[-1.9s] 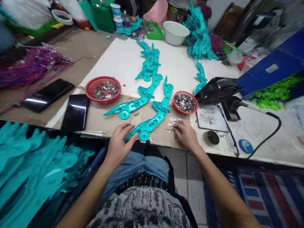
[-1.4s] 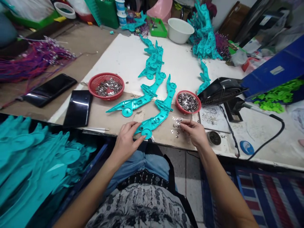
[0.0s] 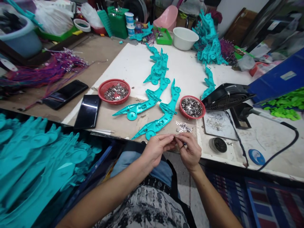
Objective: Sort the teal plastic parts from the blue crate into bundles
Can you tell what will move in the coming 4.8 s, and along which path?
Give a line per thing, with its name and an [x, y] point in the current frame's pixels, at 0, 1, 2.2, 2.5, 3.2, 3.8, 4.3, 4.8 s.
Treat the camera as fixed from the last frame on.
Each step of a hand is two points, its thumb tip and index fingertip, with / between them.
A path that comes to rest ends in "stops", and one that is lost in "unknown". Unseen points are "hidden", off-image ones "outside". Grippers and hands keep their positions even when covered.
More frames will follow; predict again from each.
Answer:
right hand: [178, 140]/[176, 137] [176, 141]/[173, 138] [175, 139]/[173, 139] [176, 138]/[174, 140] [176, 139]/[172, 137] [177, 136]/[177, 139] [177, 135]/[177, 137] [179, 132]/[177, 134]

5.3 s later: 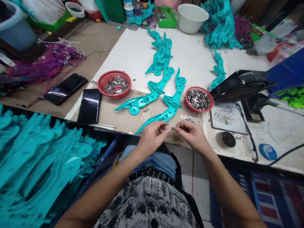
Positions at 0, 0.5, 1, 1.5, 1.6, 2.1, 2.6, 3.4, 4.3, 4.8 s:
teal curved plastic part: [171, 111] [169, 112] [168, 111] [168, 111] [168, 111] [168, 111] [168, 111] [169, 111] [165, 111] [163, 110]
thin metal pick tool: [180, 128] [172, 115] [170, 116] [172, 116] [173, 116] [173, 110] [168, 115] [172, 119] [172, 113] hidden
left hand: [169, 129]/[168, 127] [157, 127]/[155, 116] [133, 100]/[134, 95] [119, 84]/[122, 84] [120, 84]/[122, 85] [120, 75]/[119, 76] [163, 107]/[163, 111] [161, 125]/[159, 114] [151, 124]/[152, 115] [152, 116]/[151, 111]
right hand: [176, 127]/[177, 131] [169, 114]/[169, 117] [168, 117]/[167, 117] [169, 116]/[167, 114] [169, 116]/[167, 114] [168, 108]/[165, 108] [163, 111]/[161, 112] [170, 120]/[169, 122] [171, 118]/[169, 113] [162, 112]/[160, 115]

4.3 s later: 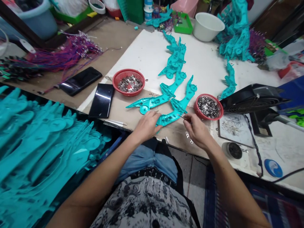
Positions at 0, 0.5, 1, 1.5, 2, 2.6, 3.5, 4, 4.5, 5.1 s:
thin metal pick tool: [184, 117] hidden hidden hidden [191, 119] [185, 132] [185, 131] [184, 132] [184, 114] [166, 97]
left hand: [161, 126]/[162, 117] [163, 118]/[162, 113] [161, 118]/[162, 114] [166, 116]/[162, 115] [165, 118]/[163, 115] [170, 122]/[170, 118] [170, 128]/[172, 128] [175, 137]/[177, 138] [155, 107]/[153, 98] [155, 109]/[152, 100]
right hand: [183, 122]/[181, 117] [174, 115]/[170, 117] [172, 116]/[171, 120] [173, 125]/[167, 118] [190, 121]/[186, 120] [187, 132]/[187, 133] [187, 133]/[185, 133] [187, 133]/[186, 133] [183, 115]/[183, 117] [164, 98]/[163, 100]

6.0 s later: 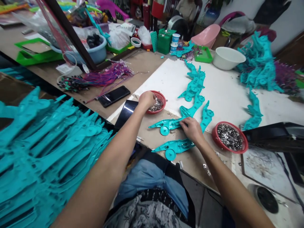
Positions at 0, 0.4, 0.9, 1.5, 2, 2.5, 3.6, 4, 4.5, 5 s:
thin metal pick tool: hidden hidden [185, 110] [188, 120] hidden hidden hidden hidden hidden hidden
left hand: [152, 101]/[155, 100] [157, 104]/[158, 104] [165, 95]/[163, 99] [174, 130]/[173, 119] [172, 130]/[171, 120] [172, 130]/[171, 121] [171, 122]/[170, 118] [169, 122]/[169, 118] [175, 120]/[172, 120] [174, 121]/[174, 117]
right hand: [180, 122]/[179, 124] [180, 122]/[178, 124] [182, 110]/[179, 109] [185, 120]/[185, 122] [180, 122]/[179, 124] [177, 122]/[177, 124] [180, 119]/[180, 124] [178, 120]/[180, 125] [182, 128]/[177, 122] [185, 126]/[180, 120]

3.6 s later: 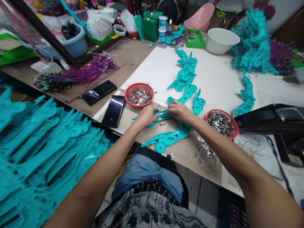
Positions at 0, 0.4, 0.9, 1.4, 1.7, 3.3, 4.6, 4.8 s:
teal curved plastic part: [184, 71] [184, 71] [184, 71] [184, 71] [184, 71] [184, 71] [181, 106] [175, 109]
teal curved plastic part: [190, 74] [190, 74] [190, 74] [190, 74] [190, 74] [190, 74] [189, 117] [189, 120]
left hand: [160, 115]/[159, 110] [158, 115]/[158, 111] [164, 112]/[161, 113] [163, 113]/[164, 110] [166, 124]/[161, 116] outside [158, 123]/[163, 119] [155, 125]/[157, 119]
right hand: [168, 111]/[169, 116] [166, 112]/[170, 117] [171, 120]/[165, 115] [173, 118]/[168, 112] [210, 126]/[203, 118] [208, 137]/[206, 132] [190, 129]/[189, 122] [182, 135]/[183, 126]

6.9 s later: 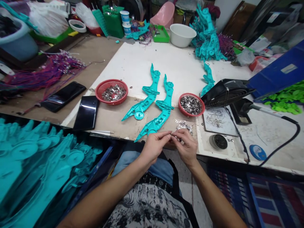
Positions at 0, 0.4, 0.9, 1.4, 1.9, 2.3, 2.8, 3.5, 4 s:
teal curved plastic part: [165, 114] [165, 114] [165, 114] [165, 114] [165, 114] [165, 114] [162, 114] [159, 113] [159, 113]
thin metal pick tool: [177, 138] [177, 138] [173, 138] [173, 134] [173, 131] [173, 130] [168, 117] [160, 117] [159, 117]
left hand: [173, 136]/[174, 131] [173, 136]/[173, 132] [168, 136]/[170, 133] [167, 138]/[170, 134] [167, 133]/[165, 132] [165, 134]/[170, 130] [157, 129]/[157, 120] [137, 110]/[140, 107] [113, 93]/[116, 93]
right hand: [174, 136]/[171, 135] [174, 137]/[171, 136] [172, 139]/[168, 137] [172, 138]/[170, 140] [176, 130]/[173, 129] [169, 134]/[168, 136] [165, 117]/[164, 119] [158, 118]/[157, 120] [156, 118]/[155, 118]

